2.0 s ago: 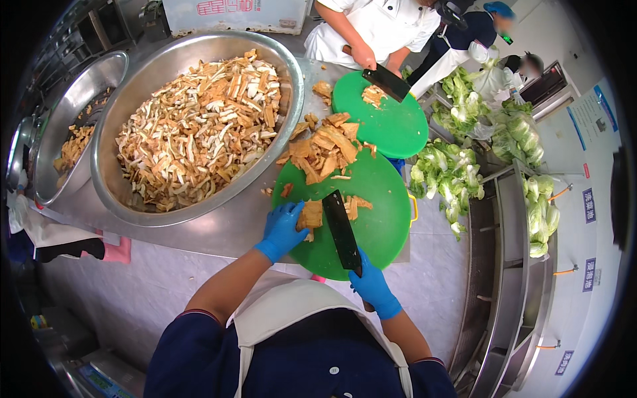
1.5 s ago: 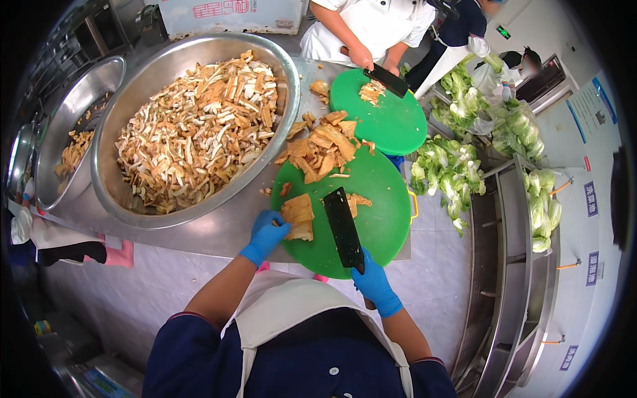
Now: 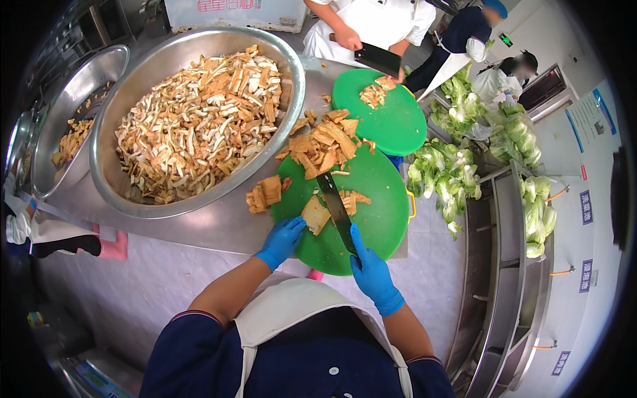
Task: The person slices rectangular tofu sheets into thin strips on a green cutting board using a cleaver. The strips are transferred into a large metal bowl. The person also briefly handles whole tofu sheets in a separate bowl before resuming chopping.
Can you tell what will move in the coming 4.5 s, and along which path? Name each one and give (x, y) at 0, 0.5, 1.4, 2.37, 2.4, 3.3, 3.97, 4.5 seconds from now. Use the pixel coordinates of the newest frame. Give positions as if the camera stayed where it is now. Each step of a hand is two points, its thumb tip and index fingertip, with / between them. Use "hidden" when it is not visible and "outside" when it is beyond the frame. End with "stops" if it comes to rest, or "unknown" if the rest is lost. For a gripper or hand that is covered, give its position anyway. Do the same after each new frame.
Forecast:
black cleaver with wooden handle: (336, 211) (330, 216) (323, 216) (315, 224) (316, 224) (328, 223) (319, 209) (315, 213)
small stack of brown tofu sheets: (265, 194) (265, 194) (265, 194) (265, 194) (265, 194) (301, 214) stops
left hand: (300, 233)/(305, 224) (301, 237)/(305, 223) (301, 239)/(304, 224) (278, 226)/(279, 210) (275, 222)/(273, 205) (296, 214)/(288, 199) (298, 236)/(288, 222) (298, 236)/(289, 221)
right hand: (355, 261)/(354, 230) (350, 256)/(345, 226) (345, 263)/(337, 232) (338, 264)/(332, 233) (338, 266)/(332, 234) (343, 266)/(346, 232) (340, 257)/(333, 223) (337, 258)/(330, 225)

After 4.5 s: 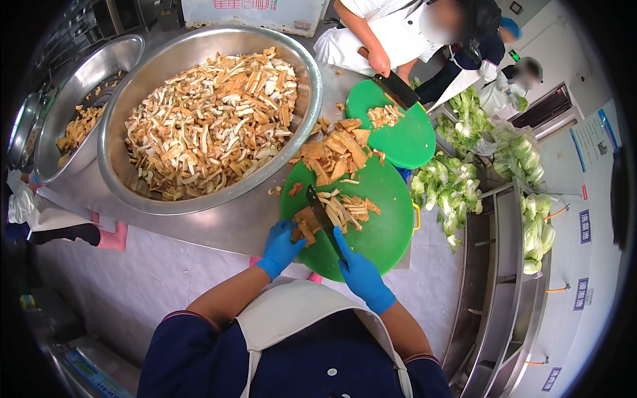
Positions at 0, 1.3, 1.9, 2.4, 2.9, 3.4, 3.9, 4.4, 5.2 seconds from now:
black cleaver with wooden handle: (324, 220) (320, 225) (318, 223) (310, 223) (318, 218) (308, 226) (308, 229) (326, 228) (321, 208)
left hand: (304, 242)/(296, 227) (304, 240)/(300, 233) (301, 239)/(299, 235) (298, 240)/(297, 237) (294, 233)/(290, 228) (294, 232)/(292, 229) (283, 231)/(279, 229) (270, 201)/(270, 188) (282, 220)/(282, 211)
right hand: (343, 266)/(339, 233) (339, 269)/(335, 238) (337, 267)/(331, 237) (335, 267)/(327, 236) (339, 267)/(335, 232) (334, 270)/(325, 239) (330, 269)/(323, 237) (339, 265)/(343, 233) (327, 262)/(334, 228)

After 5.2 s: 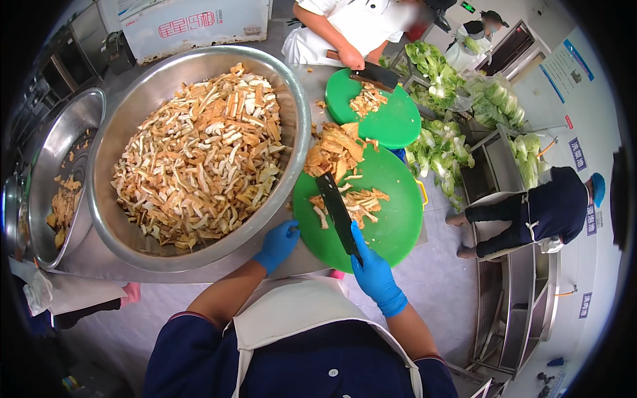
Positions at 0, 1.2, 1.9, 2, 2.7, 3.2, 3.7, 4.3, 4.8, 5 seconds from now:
black cleaver with wooden handle: (337, 212) (342, 229) (356, 222) (355, 221) (349, 227) (352, 227) (351, 230) (351, 232) (343, 242) (350, 240)
left hand: (299, 232)/(296, 223) (305, 193)/(296, 176) (310, 239)/(314, 230) (313, 241)/(317, 232) (329, 245)/(328, 240) (330, 243)/(330, 238) (327, 243)/(328, 240) (325, 244)/(325, 241) (291, 221)/(287, 212) (302, 211)/(302, 194)
right hand: (357, 261)/(355, 228) (364, 264)/(367, 233) (373, 259)/(375, 228) (373, 260)/(375, 228) (378, 268)/(369, 238) (379, 271)/(370, 242) (379, 272)/(369, 244) (379, 271)/(370, 242) (376, 273)/(365, 245) (378, 270)/(371, 241)

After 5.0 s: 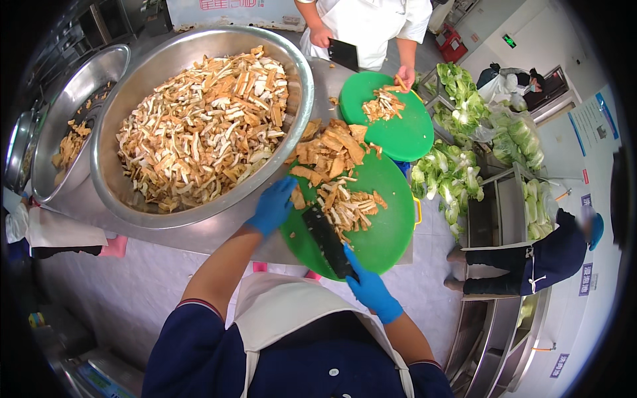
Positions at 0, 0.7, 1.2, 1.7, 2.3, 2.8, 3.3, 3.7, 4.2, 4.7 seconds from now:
black cleaver with wooden handle: (327, 241) (323, 221) (339, 219) (377, 219) (357, 231) (363, 191) (357, 149) (393, 249) (392, 236) (363, 205)
small tofu offcut: (298, 197) (311, 220) hidden hidden hidden hidden hidden hidden hidden hidden
heap of cut tofu strips: (349, 207) (349, 207) (349, 207) (343, 209) (355, 200) (352, 159) hidden hidden hidden hidden
handful of leftover tofu scraps: hidden hidden hidden hidden hidden hidden hidden hidden (358, 207) (340, 208)
left hand: (289, 201)/(293, 184) (302, 233)/(306, 227) (297, 235)/(298, 218) (334, 237)/(319, 204) (361, 219)/(355, 193) (357, 180)/(343, 146) (230, 183)/(217, 160) (328, 213)/(337, 194) (351, 219)/(360, 202) (318, 219)/(314, 196)
right hand: (350, 278)/(349, 247) (344, 264)/(339, 232) (354, 261)/(364, 229) (380, 258)/(391, 233) (347, 252)/(351, 245) (345, 230)/(348, 218) (348, 198)/(354, 188) (377, 279)/(379, 278) (382, 269)/(384, 265) (380, 245)/(381, 226)

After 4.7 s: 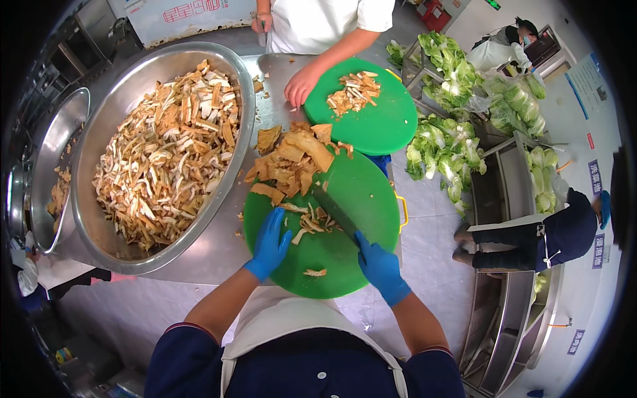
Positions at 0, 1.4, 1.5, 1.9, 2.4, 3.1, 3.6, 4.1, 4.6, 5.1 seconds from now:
black cleaver with wooden handle: (336, 213) (227, 175) (198, 162) (357, 209) (360, 234) (359, 233) (358, 231) (349, 221) (336, 229) (330, 233)
handful of leftover tofu scraps: (312, 220) (208, 131) hidden hidden hidden hidden hidden hidden hidden hidden
stacked rectangular tofu sheets: hidden hidden hidden hidden hidden (297, 234) (306, 229) (305, 223) (305, 232) (305, 234)
left hand: (289, 235)/(282, 212) (213, 162)/(193, 128) (163, 155)/(142, 134) (259, 212)/(252, 174) (294, 157)/(309, 143) (298, 268)/(285, 236) (292, 231)/(303, 215) (296, 243)/(297, 208) (298, 253)/(300, 229) (298, 257)/(301, 237)
right hand: (360, 254)/(359, 233) (227, 245)/(233, 225) (219, 238)/(223, 218) (352, 250)/(357, 246) (355, 276)/(361, 270) (358, 273)/(363, 269) (357, 272)/(363, 267) (357, 266)/(361, 254) (353, 272)/(356, 241) (355, 279)/(345, 247)

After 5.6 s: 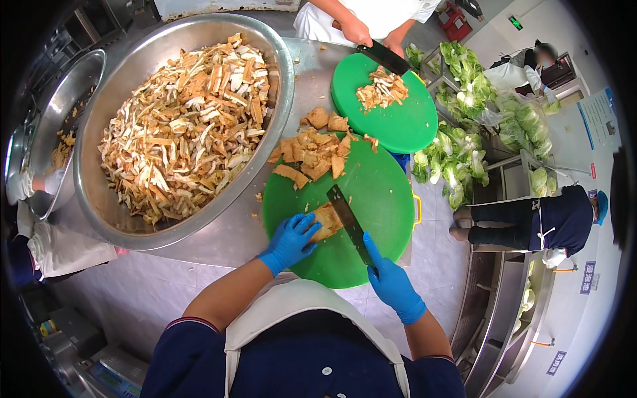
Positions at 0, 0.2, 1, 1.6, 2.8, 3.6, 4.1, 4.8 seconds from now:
black cleaver with wooden handle: (349, 222) (336, 205) (338, 220) (329, 205) (328, 212) (316, 218) (314, 216) (314, 231)
stacked rectangular tofu sheets: (321, 223) (321, 222) (319, 225) (318, 224) (309, 227) (306, 230) stops
left hand: (311, 244)/(318, 225) (312, 244)/(319, 225) (312, 244)/(319, 225) (312, 244)/(319, 224) (296, 232)/(285, 228) stops
right hand: (372, 270)/(368, 236) (359, 256)/(355, 223) (362, 268)/(355, 235) (353, 255)/(347, 223) (352, 260)/(346, 227) (343, 270)/(336, 237) (341, 267)/(334, 234) (340, 276)/(330, 246)

